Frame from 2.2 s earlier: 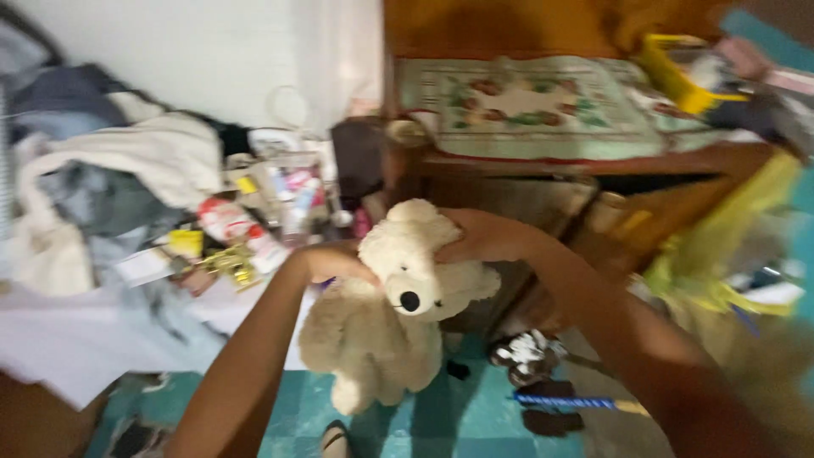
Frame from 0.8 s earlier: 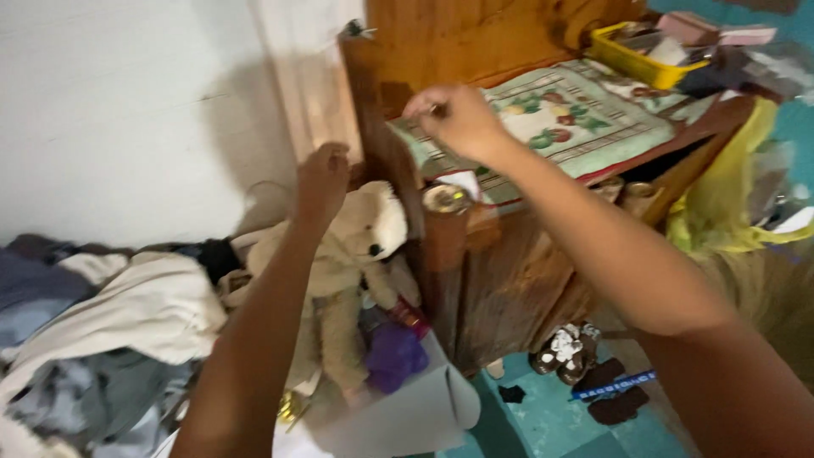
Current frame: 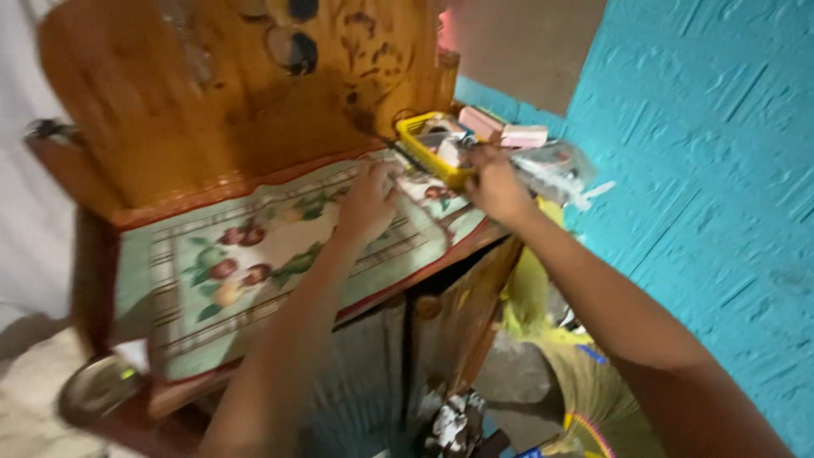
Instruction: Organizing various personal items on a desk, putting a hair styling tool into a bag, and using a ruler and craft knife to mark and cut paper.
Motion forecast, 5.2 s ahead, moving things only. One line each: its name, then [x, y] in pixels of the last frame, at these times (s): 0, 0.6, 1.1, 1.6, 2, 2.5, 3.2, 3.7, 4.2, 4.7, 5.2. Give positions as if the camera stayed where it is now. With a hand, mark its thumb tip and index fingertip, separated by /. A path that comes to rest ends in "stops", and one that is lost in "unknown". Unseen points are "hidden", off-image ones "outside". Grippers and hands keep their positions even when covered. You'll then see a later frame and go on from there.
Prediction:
yellow plastic basket: [439, 146] [438, 141] [416, 152] [417, 135] [446, 150] stops
stack of phone cases: [483, 125] [483, 125] [489, 119] [465, 96] [476, 87] [518, 114] [472, 149] [446, 134] [439, 131] [433, 138] [377, 116]
left hand: [395, 190]/[397, 171] [392, 157]/[392, 164] [387, 159]/[369, 159] [382, 139]/[374, 132] [443, 134]/[418, 96] [475, 154]/[467, 131] [468, 153]/[458, 129] [432, 134]/[441, 122] [394, 127]/[409, 119] [419, 130]/[430, 122] [382, 125]/[407, 123]
right hand: [472, 178]/[463, 162] [440, 187]/[427, 167] [488, 112]/[499, 98] [471, 120]/[486, 96] [473, 109]/[470, 106] [518, 139]/[512, 127] [489, 163]/[479, 150] [483, 157]/[498, 125] [487, 155]/[521, 124] [465, 152]/[482, 117] [357, 172]/[384, 105]

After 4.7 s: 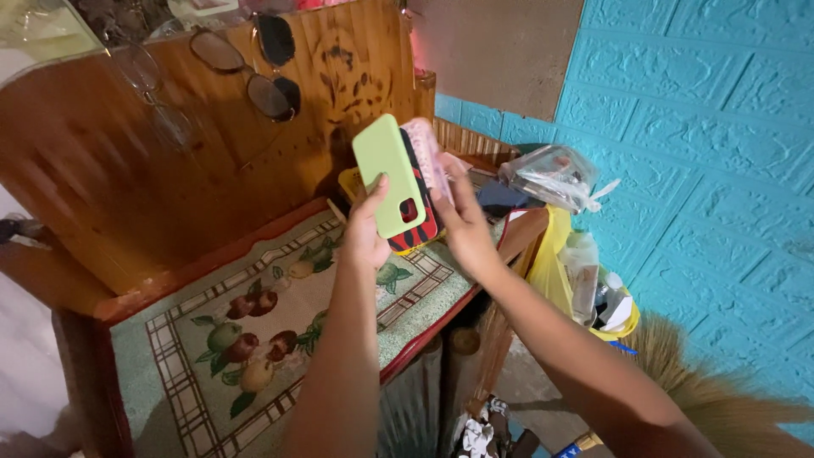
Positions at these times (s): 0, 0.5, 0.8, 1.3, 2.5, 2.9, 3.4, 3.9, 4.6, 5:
stack of phone cases: [398, 182] [332, 172] [359, 161] [382, 186] [382, 176] [385, 173] [362, 169] stops
clear plastic bag with red box: [552, 177] [552, 177] [552, 177] [552, 177] [540, 154] [583, 104] [469, 150] [151, 244] outside outside
left hand: [382, 177]/[392, 163] [342, 177]/[368, 169] [371, 184]/[368, 159] [393, 193]/[354, 160] [396, 182]/[376, 170] [397, 182]/[376, 166] [446, 210]/[398, 154] [140, 310]/[123, 289] outside outside
right hand: [435, 195]/[446, 154] [323, 240]/[341, 166] [363, 193]/[387, 154] [406, 186]/[419, 186] [555, 176]/[552, 153] [622, 94]/[610, 91] [510, 104]/[502, 107] [230, 133]/[187, 179] outside outside

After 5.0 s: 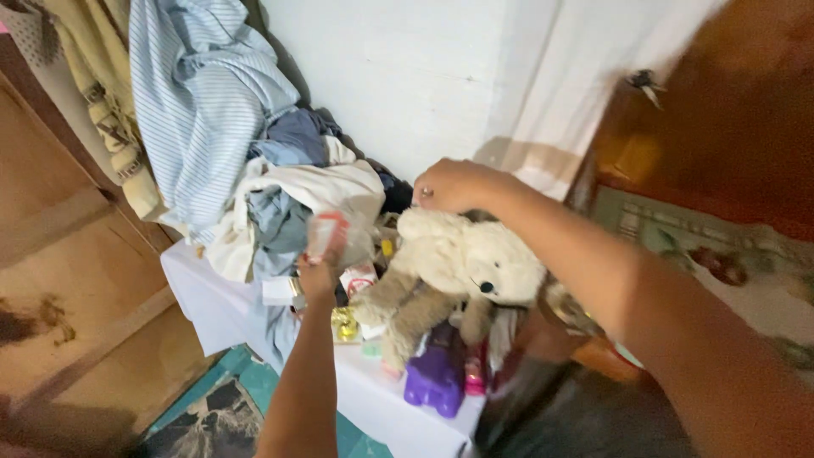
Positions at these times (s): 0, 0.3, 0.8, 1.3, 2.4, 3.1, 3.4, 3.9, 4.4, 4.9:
clear plastic bag with red box: [336, 238] [377, 230] [373, 232] [368, 241] stops
left hand: [331, 250]/[314, 250] [374, 243]/[366, 238] [373, 216]/[348, 197] [533, 138]/[537, 117] outside outside outside outside outside outside
right hand: [424, 206]/[421, 205] [412, 235]/[411, 228] [432, 222]/[424, 214] [593, 176]/[578, 159] outside outside outside outside outside outside

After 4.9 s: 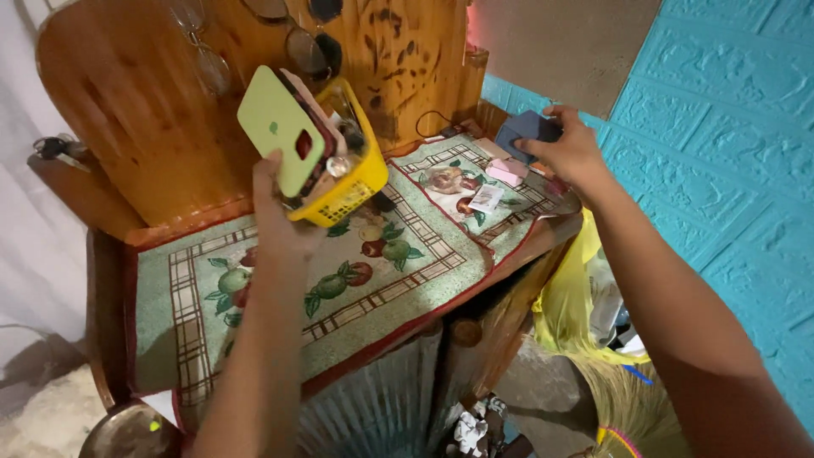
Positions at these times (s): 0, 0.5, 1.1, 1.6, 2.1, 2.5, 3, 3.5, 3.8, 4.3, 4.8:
yellow plastic basket: [337, 168] [311, 168] outside outside outside outside outside outside outside stops
stack of phone cases: [285, 131] [266, 119] outside hidden outside outside outside outside outside stops
small dark blue box: [527, 135] [447, 143] [215, 234] outside outside outside outside outside outside outside outside
left hand: [275, 154]/[307, 140] [241, 138]/[287, 139] outside unknown
right hand: [519, 148]/[548, 114] [456, 156]/[468, 113] [228, 286]/[199, 210] outside outside outside outside outside outside outside [377, 399]/[383, 350]

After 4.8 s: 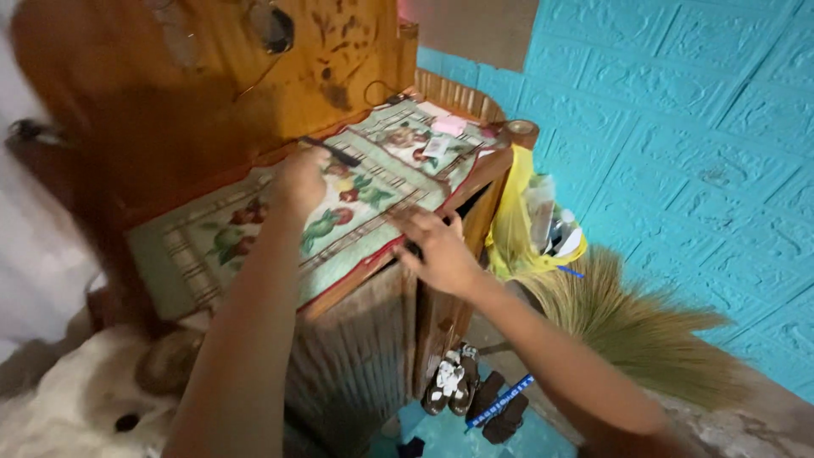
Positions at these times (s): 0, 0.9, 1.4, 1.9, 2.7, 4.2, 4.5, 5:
black comb: [333, 153] [355, 142] [344, 142] [352, 127] [355, 100] stops
white and lime pen-shaped tool: hidden hidden hidden [328, 144] [335, 149] [340, 123] [346, 126] [340, 125]
folded pink paper: [448, 125] [448, 125] [431, 111] [419, 104] [394, 141] stops
left hand: [316, 175]/[331, 158] [347, 133]/[341, 131] [349, 142]/[338, 136] [362, 106]/[345, 101] [336, 97]/[326, 90] [347, 101]/[335, 82] [355, 112]/[341, 83] [352, 109]/[330, 84]
right hand: [396, 252]/[393, 217] [418, 159]/[410, 169] [432, 122]/[427, 114] [426, 106]/[422, 105] [368, 131]/[360, 132] [373, 128]/[363, 131] stops

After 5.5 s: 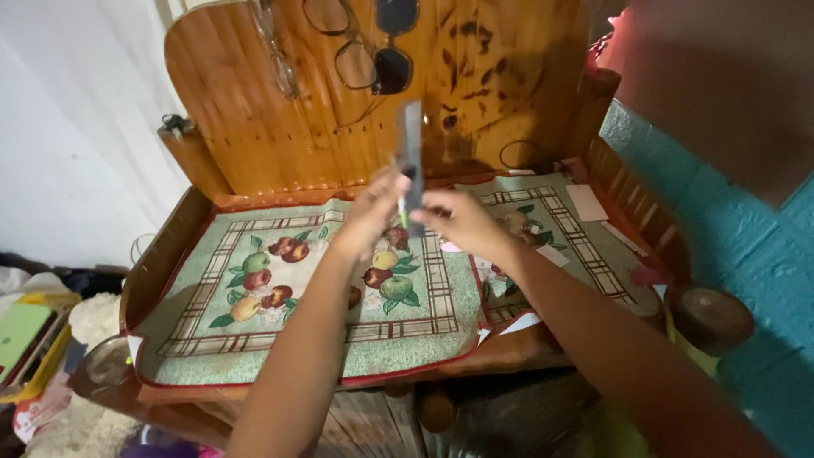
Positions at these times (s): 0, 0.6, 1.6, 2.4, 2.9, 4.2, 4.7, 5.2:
black comb: [411, 165] [364, 164] [471, 209] [629, 237] [768, 318] [618, 177] [665, 207] [630, 172]
white and lime pen-shaped tool: [401, 201] [377, 189] [479, 211] [603, 251] [735, 318] [597, 199] [637, 228] hidden
folded pink paper: [452, 244] [450, 200] [646, 243] hidden hidden hidden hidden hidden
white paper receipt: [552, 256] [552, 256] [552, 256] [617, 279] [777, 386] hidden hidden hidden
small dark pink scrap: [645, 275] [645, 275] [645, 275] [645, 275] [645, 275] [730, 264] outside hidden
left hand: [400, 175]/[415, 165] [402, 181]/[383, 157] [497, 221]/[494, 204] [620, 285]/[591, 255] [743, 356]/[726, 332] [604, 206]/[592, 217] [654, 242]/[640, 250] [650, 211]/[644, 219]
right hand: [416, 208]/[410, 206] [434, 230]/[440, 215] [631, 258]/[613, 233] [759, 452]/[764, 448] [797, 400]/[811, 386] [729, 290]/[729, 259] outside outside

